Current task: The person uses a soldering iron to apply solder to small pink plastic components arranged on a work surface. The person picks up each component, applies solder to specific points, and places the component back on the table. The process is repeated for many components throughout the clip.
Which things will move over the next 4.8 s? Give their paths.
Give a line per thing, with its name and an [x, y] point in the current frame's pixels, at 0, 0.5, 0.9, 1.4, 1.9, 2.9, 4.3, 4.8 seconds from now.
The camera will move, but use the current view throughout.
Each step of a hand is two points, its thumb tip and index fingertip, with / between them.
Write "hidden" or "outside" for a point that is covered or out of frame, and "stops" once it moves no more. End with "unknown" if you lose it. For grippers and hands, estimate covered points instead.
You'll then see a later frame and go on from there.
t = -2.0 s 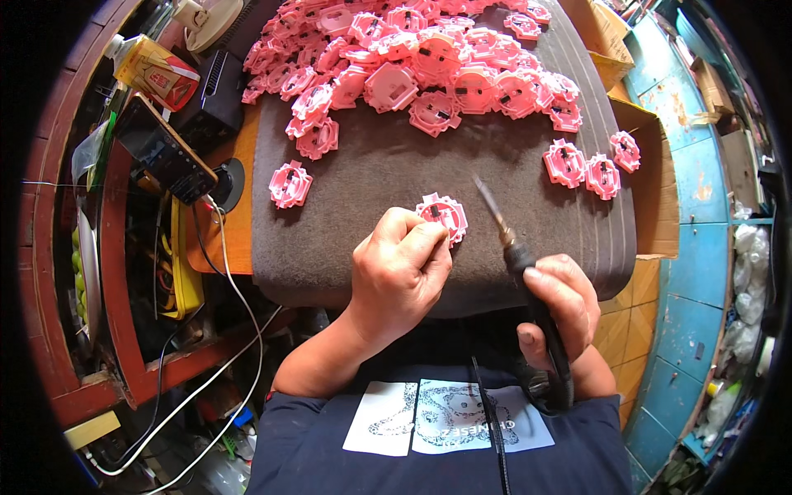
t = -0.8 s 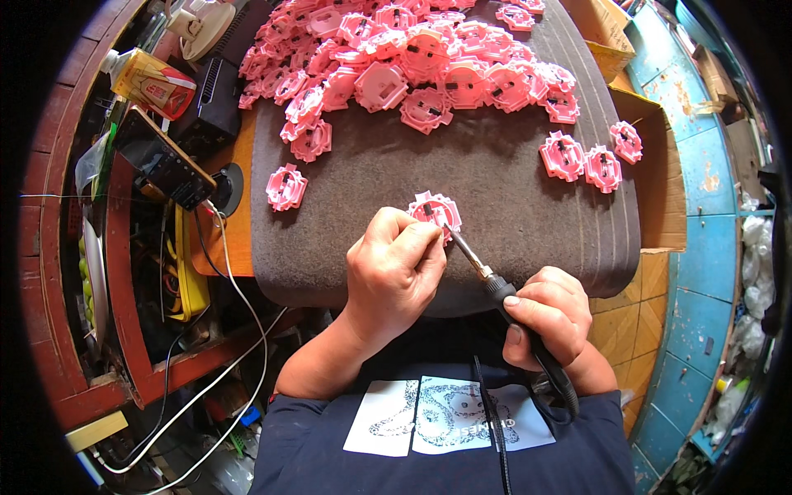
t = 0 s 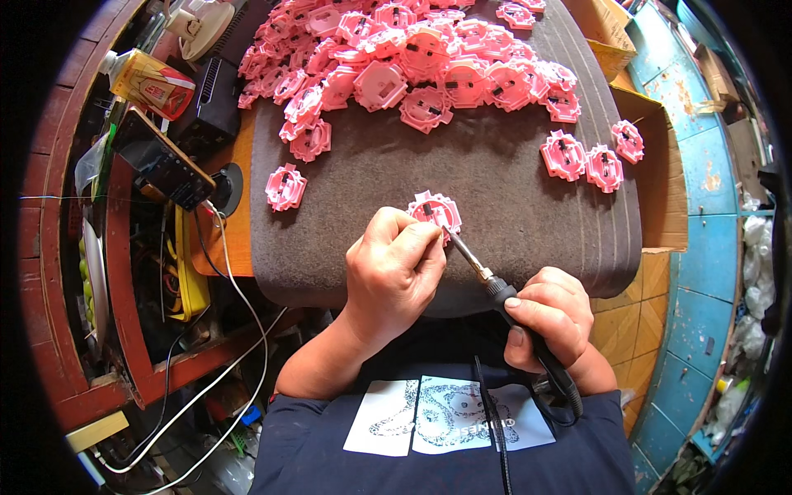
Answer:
black soldering iron: [500, 292] [524, 276] [536, 248] [545, 241] [550, 241] [544, 239] [538, 205] [441, 180]
pink plastic component: [434, 217] [434, 217] [435, 217] [434, 219] [434, 219] [434, 218] [529, 185] [529, 185]
pink plastic component: [286, 187] [286, 187] [286, 187] [286, 187] [286, 187] [286, 187] [396, 218] [394, 217]
left hand: [435, 236]/[436, 231] [434, 237]/[434, 230] [437, 242]/[435, 234] [433, 239]/[433, 233] [433, 239]/[433, 235] [434, 239]/[435, 234] [402, 267]/[401, 219] [408, 250]/[409, 226]
right hand: [504, 320]/[509, 302] [519, 317]/[536, 289] [511, 289]/[531, 271] [513, 286]/[529, 273] [511, 288]/[519, 278] [514, 284]/[514, 279] [468, 264]/[490, 229] [428, 253]/[397, 211]

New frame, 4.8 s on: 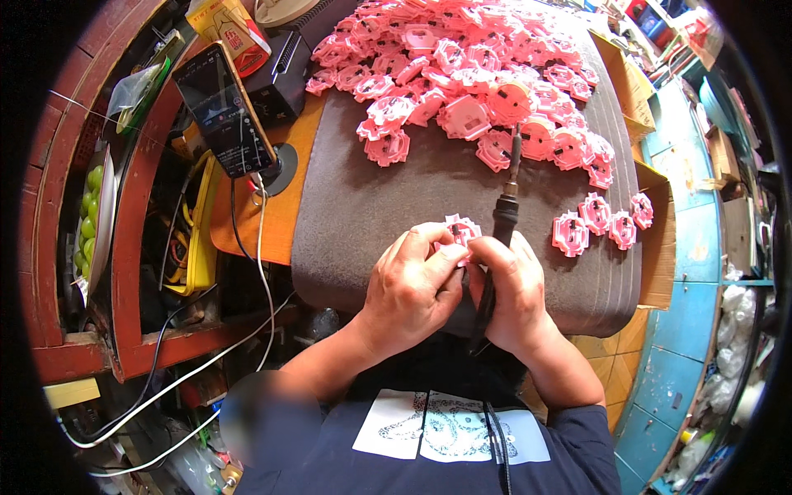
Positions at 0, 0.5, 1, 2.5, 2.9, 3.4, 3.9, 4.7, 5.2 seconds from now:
black soldering iron: [505, 214] [521, 207] [507, 234] [532, 273] [512, 308] [508, 308] [508, 308] [525, 303] [536, 300]
right hand: [473, 275]/[468, 233] [484, 264]/[488, 230] [465, 294]/[465, 260] [510, 351]/[539, 283] [509, 341]/[521, 317] [508, 340]/[514, 319] [509, 338]/[513, 319] [526, 335]/[537, 312] [532, 334]/[547, 309]

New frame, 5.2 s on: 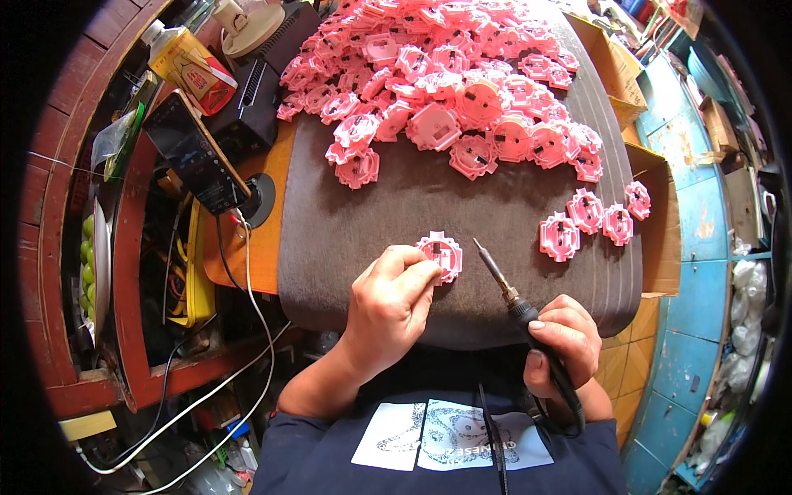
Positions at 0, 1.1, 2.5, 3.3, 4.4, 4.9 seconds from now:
black soldering iron: [522, 313] [557, 291] [647, 321] [619, 297] [608, 273] [596, 229]
pink plastic component: hidden hidden hidden hidden [498, 238] [488, 266]
right hand: [521, 348]/[533, 323] [537, 338]/[561, 310] [621, 354]/[644, 336] [598, 330]/[619, 311] [575, 309]/[592, 289] [550, 280]/[578, 238]

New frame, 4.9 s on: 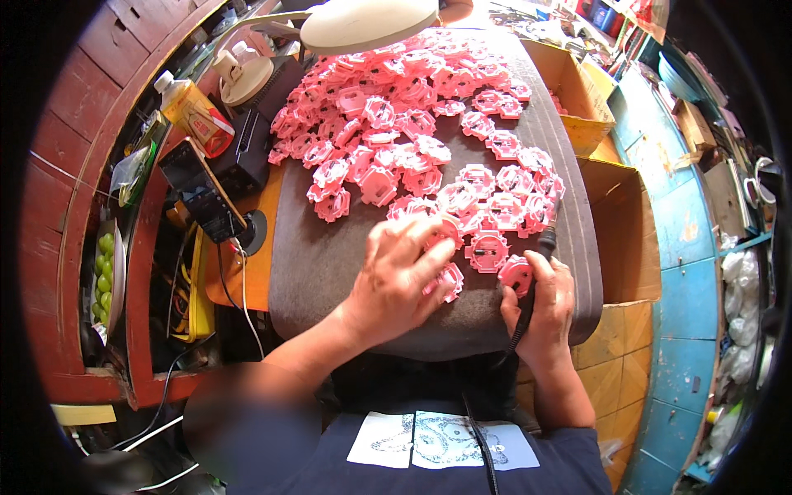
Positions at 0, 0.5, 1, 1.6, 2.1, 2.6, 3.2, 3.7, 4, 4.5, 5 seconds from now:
black soldering iron: [546, 241] [500, 216] [486, 244] [481, 248] [454, 240] [467, 241] [474, 242] [475, 244] [476, 243] [504, 240] [482, 200]
pink plastic component: [516, 275] [526, 273] [536, 272] stops
pink plastic component: [445, 282] [442, 288] [445, 292] [460, 289] stops
pink plastic component: [486, 251] [481, 253] [427, 253] stops
pink plastic component: hidden hidden hidden [400, 268] [390, 290] stops
pink plastic component: hidden hidden hidden [400, 222] [395, 242] [393, 241] [393, 241] [393, 241] [393, 241] [393, 241] hidden
pink plastic component: hidden hidden hidden [378, 185] [378, 185] [358, 185] [347, 272] [347, 272] [347, 272] [347, 272] hidden
pink plastic component: hidden hidden hidden [332, 203] [332, 203] hidden hidden [329, 244] stops
left hand: [450, 291]/[452, 248] [424, 260]/[433, 228] [405, 241]/[425, 210] [384, 294]/[396, 268] [395, 258]/[392, 222] [362, 199]/[353, 188] [340, 231]/[336, 213] [319, 244]/[326, 230] [327, 220]/[335, 203] [379, 231]/[394, 213] [420, 225]/[427, 210]
right hand: [508, 293]/[526, 251] [478, 276]/[483, 233] [445, 306]/[463, 261] [452, 299]/[456, 263] [432, 301]/[434, 259] [439, 300]/[446, 258] [448, 297]/[453, 262] [449, 300]/[454, 264] [451, 300]/[454, 264] [470, 295]/[484, 260] [455, 270]/[466, 212]

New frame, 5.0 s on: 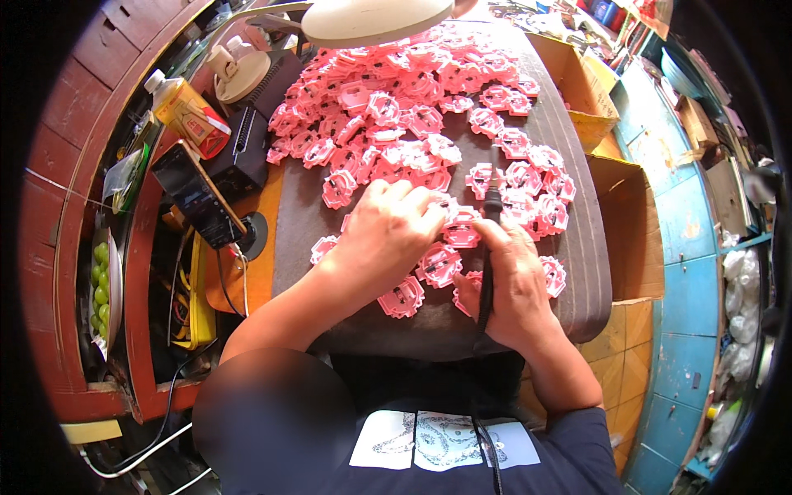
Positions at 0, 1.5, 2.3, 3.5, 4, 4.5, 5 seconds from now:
black soldering iron: [493, 204] [614, 201] [576, 186] [600, 225] [610, 254] [499, 282] [564, 313]
pink plastic component: hidden [586, 225] hidden [571, 255] stops
left hand: [427, 229]/[434, 212] [488, 248]/[499, 235] [501, 241]/[517, 231] [501, 280]/[515, 269] [409, 326]/[407, 299] [400, 333]/[391, 317] [254, 398]/[266, 403]
right hand: [464, 276]/[477, 216] [588, 237]/[599, 210] [558, 232]/[567, 196] [572, 266]/[588, 235] [561, 295]/[596, 266] [475, 328]/[484, 310] [543, 356]/[557, 329]

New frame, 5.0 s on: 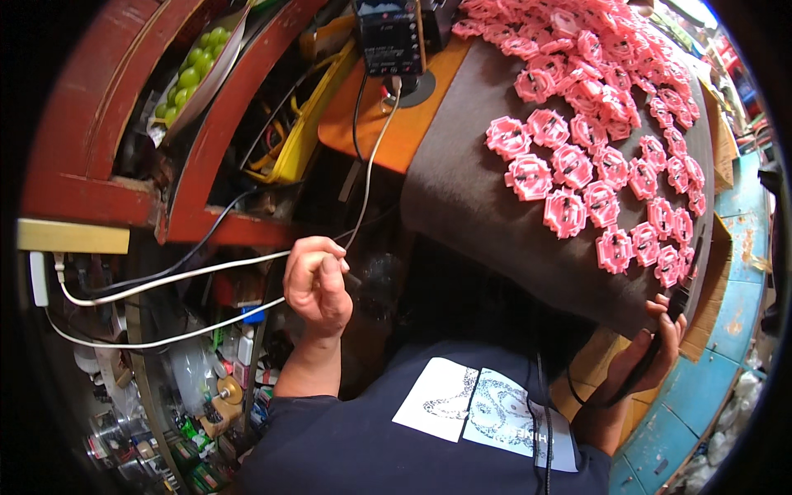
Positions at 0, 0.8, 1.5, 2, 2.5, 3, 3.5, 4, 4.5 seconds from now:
black soldering iron: [677, 301] [656, 357] [559, 335] [650, 316] [749, 253] [739, 235] [738, 232] [736, 234] [714, 218]
thin solder wire: hidden hidden [500, 386] [604, 352] [708, 165] [708, 192] [706, 196] [704, 199] hidden
left hand: [333, 256]/[341, 268] [407, 294]/[403, 284] [491, 381]/[491, 376] [580, 353]/[592, 349] [684, 162]/[704, 163] [687, 179]/[693, 178] [688, 190]/[690, 191] [685, 178]/[687, 177] [670, 159]/[680, 159]
right hand: [645, 333]/[664, 314] [624, 392]/[656, 363] [511, 386]/[535, 373] [608, 351]/[634, 346] [751, 295]/[739, 261] [743, 271]/[742, 247] [735, 262]/[739, 246] [730, 263]/[738, 247] [710, 246]/[725, 228]

